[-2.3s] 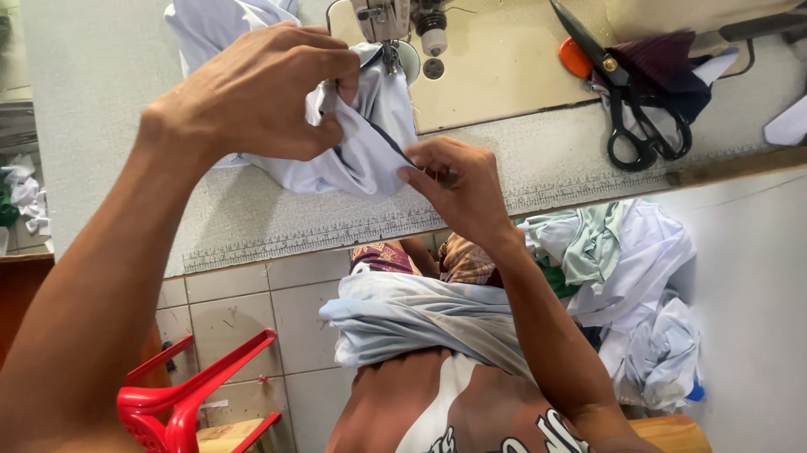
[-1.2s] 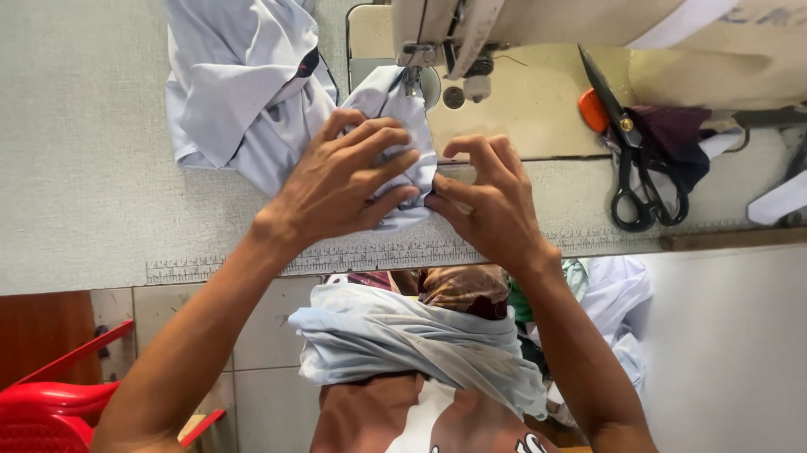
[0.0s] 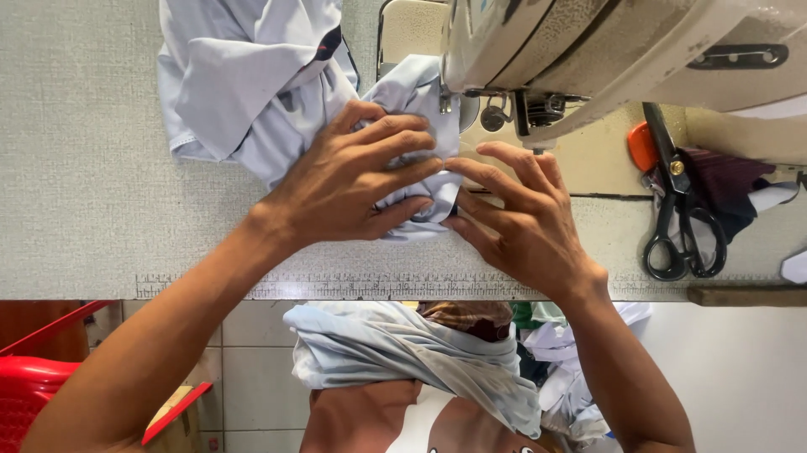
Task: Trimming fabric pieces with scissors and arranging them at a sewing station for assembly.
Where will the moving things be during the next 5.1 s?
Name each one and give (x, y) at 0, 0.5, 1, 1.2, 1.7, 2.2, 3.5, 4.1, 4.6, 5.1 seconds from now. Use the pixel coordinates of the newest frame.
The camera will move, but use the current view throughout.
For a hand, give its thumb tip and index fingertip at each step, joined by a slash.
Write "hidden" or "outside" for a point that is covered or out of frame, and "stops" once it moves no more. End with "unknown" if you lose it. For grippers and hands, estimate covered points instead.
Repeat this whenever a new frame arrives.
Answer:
light blue shirt with dark trim: (303, 107) (284, 79) (339, 119) (356, 149) (376, 149) (371, 161) (326, 132) (317, 132) (324, 127) (319, 120)
left hand: (434, 199)/(443, 162) (423, 169)/(427, 132) (321, 186)/(338, 172) (322, 181)/(338, 152) (335, 202)/(354, 191) (336, 212)/(376, 169) (445, 230)/(398, 229) (438, 189)/(434, 191) (448, 200)/(449, 194) (446, 214)/(455, 193)
right hand: (442, 218)/(443, 192) (435, 193)/(439, 165) (402, 224)/(405, 208) (396, 236)/(406, 217) (400, 238)/(403, 223) (401, 252)/(396, 235) (438, 268)/(442, 259) (457, 225)/(457, 218) (439, 240)/(442, 226) (448, 235)/(448, 217)

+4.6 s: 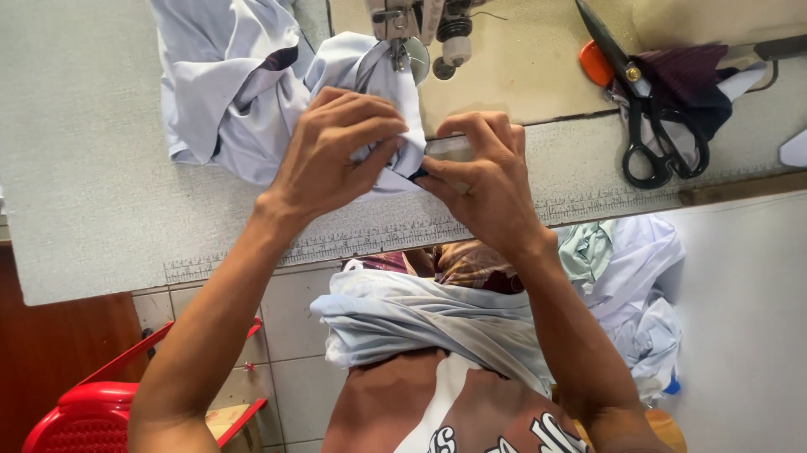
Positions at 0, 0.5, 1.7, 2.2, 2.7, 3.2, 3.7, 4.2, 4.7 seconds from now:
light blue shirt with dark trim: (284, 94) (281, 92) (266, 61) (274, 70) (303, 70) (279, 81) (293, 104) stops
left hand: (406, 139)/(405, 134) (410, 156)/(411, 133) (356, 132)/(345, 94) (329, 164)/(329, 99) (323, 163)/(310, 155) (358, 195)/(358, 186) (396, 166)/(409, 132) (387, 163)/(400, 142) (402, 199)/(407, 151)
right hand: (410, 182)/(413, 171) (416, 175)/(414, 160) (402, 140)/(389, 114) (360, 153)/(368, 141) (368, 160)/(375, 137) (372, 166)/(386, 156) (428, 189)/(427, 183) (425, 187)/(425, 183) (427, 195)/(426, 187)

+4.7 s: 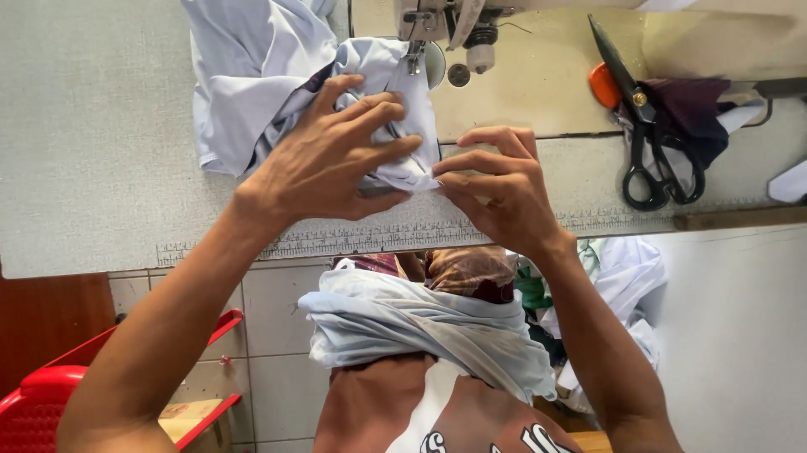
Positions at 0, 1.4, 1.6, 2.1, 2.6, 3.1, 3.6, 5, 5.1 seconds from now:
light blue shirt with dark trim: (303, 86) (308, 50) (308, 31) (307, 38) (325, 94) (326, 95) (333, 91) (317, 92) (319, 85)
left hand: (408, 193)/(418, 145) (409, 166)/(415, 116) (402, 147)/(413, 95) (374, 147)/(387, 138) (436, 199)/(441, 149) (421, 184)/(436, 160) (434, 199)/(424, 201) (409, 189)/(422, 147) (409, 179)/(417, 152)
right hand: (433, 191)/(432, 183) (432, 157)/(431, 155) (426, 139)/(422, 136) (414, 132)/(409, 127) (424, 176)/(430, 169) (438, 167)/(433, 168) (492, 137)/(484, 148) (437, 168)/(428, 181) (438, 168)/(431, 179)

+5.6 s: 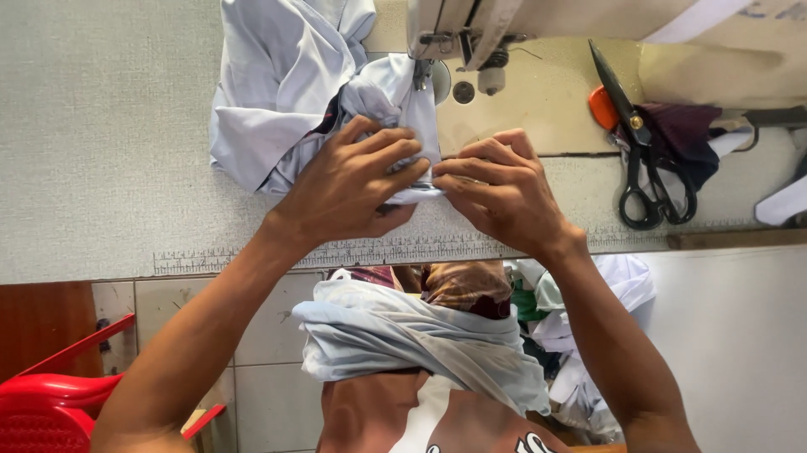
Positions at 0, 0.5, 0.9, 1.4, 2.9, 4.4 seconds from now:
light blue shirt with dark trim: (322, 103) (316, 98) (307, 73) (309, 70) (300, 48) (310, 66)
left hand: (417, 196)/(421, 172) (418, 193)/(413, 163) (413, 165)/(407, 126) (421, 152)/(421, 125) (394, 99)/(415, 89) (418, 157)/(417, 170)
right hand: (446, 181)/(442, 189) (440, 175)/(438, 182) (425, 154)/(422, 150) (434, 135)/(426, 138) (453, 138)/(426, 112) (440, 120)/(436, 107)

